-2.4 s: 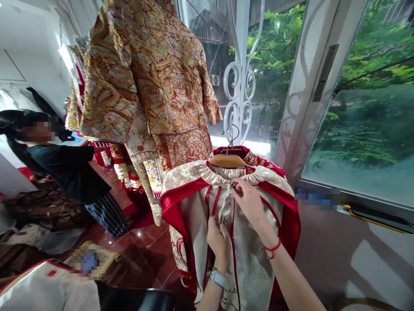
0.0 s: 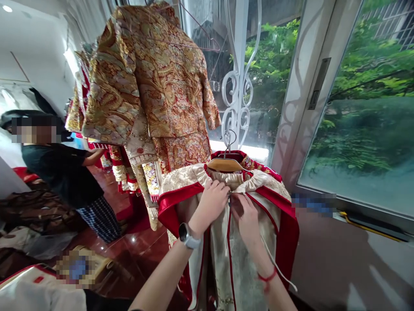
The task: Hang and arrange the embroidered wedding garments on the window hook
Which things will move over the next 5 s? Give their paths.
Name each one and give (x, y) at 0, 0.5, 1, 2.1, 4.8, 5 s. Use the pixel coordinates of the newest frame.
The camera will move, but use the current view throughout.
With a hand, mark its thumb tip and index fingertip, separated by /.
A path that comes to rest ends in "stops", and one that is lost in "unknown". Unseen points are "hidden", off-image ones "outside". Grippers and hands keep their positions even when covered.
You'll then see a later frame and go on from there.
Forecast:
left hand: (229, 197)/(233, 194) (228, 196)/(230, 198) (216, 200)/(217, 201) (185, 166)/(191, 165) unknown
right hand: (236, 209)/(234, 200) (244, 203)/(233, 199) (239, 223)/(242, 223) (280, 190)/(275, 189) unknown

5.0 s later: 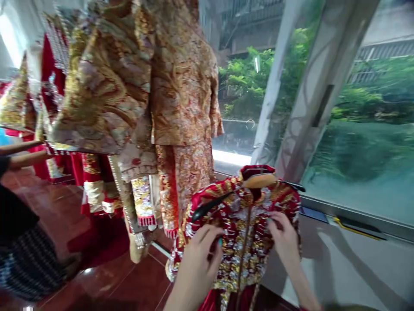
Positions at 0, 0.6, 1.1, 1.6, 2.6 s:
red embroidered jacket: (243, 238) (247, 229) (245, 231) (249, 243) (245, 228)
left hand: (212, 241)/(218, 231) (251, 201)/(249, 201) (248, 208)/(241, 206) (224, 230)/(216, 221) (187, 186)/(186, 185)
right hand: (269, 222)/(268, 219) (255, 202)/(251, 202) (257, 251)/(262, 261) unknown

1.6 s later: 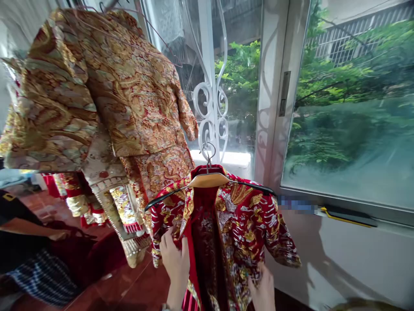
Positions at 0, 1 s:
red embroidered jacket: (220, 242) (215, 228)
left hand: (185, 233)/(179, 224) (146, 195)/(148, 193)

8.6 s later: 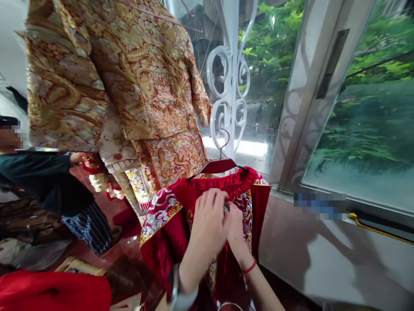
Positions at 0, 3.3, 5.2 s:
red skirt with embroidered panels: hidden outside (222, 261)

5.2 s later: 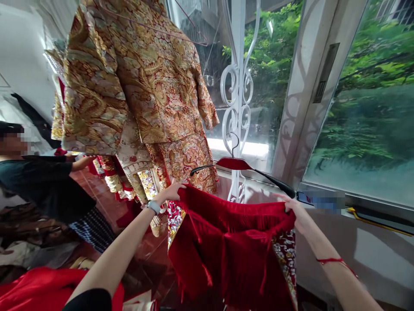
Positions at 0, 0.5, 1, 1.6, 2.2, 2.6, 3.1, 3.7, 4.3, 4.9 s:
red skirt with embroidered panels: (233, 251) (240, 237) (237, 229) (242, 240) (261, 235) (259, 231) (259, 225) (254, 233) (233, 234) (230, 224)
left hand: (177, 200)/(186, 191) (184, 182)/(194, 174) (217, 174)/(221, 169) (212, 172)/(215, 168) (216, 172)/(218, 168) (219, 172)/(222, 168) (217, 172)/(222, 170) (209, 176)/(216, 171) (210, 179)/(214, 174) (212, 175)/(213, 173)
right hand: (284, 210)/(272, 194) (290, 183)/(282, 187) (288, 180)/(280, 173) (288, 190)/(281, 183) (331, 247)/(309, 220) (329, 242)/(310, 226) (328, 200)/(316, 188) (305, 153)/(306, 138) (265, 169)/(257, 151) (283, 177)/(274, 170)

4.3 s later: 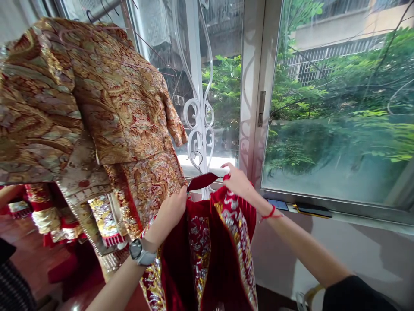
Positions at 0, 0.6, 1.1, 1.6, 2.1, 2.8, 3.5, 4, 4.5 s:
red skirt with embroidered panels: (204, 251) (202, 242) (207, 244) (208, 247) (208, 244) (204, 246) (201, 241) (200, 248) (199, 250)
left hand: (179, 198)/(184, 192) (182, 193)/(183, 191) (184, 194)/(185, 191) (183, 193)/(186, 190) (184, 193)/(186, 191) (184, 193)/(185, 191) (183, 196)/(186, 195) (179, 195)/(179, 186) (151, 203)/(158, 204)
right hand: (228, 183)/(220, 168) (244, 187)/(236, 183) (255, 191)/(255, 195) (255, 199)/(255, 196) (263, 196)/(261, 189) (228, 183)/(227, 178) (228, 169)/(219, 171) (223, 184)/(220, 173) (229, 185)/(222, 185)

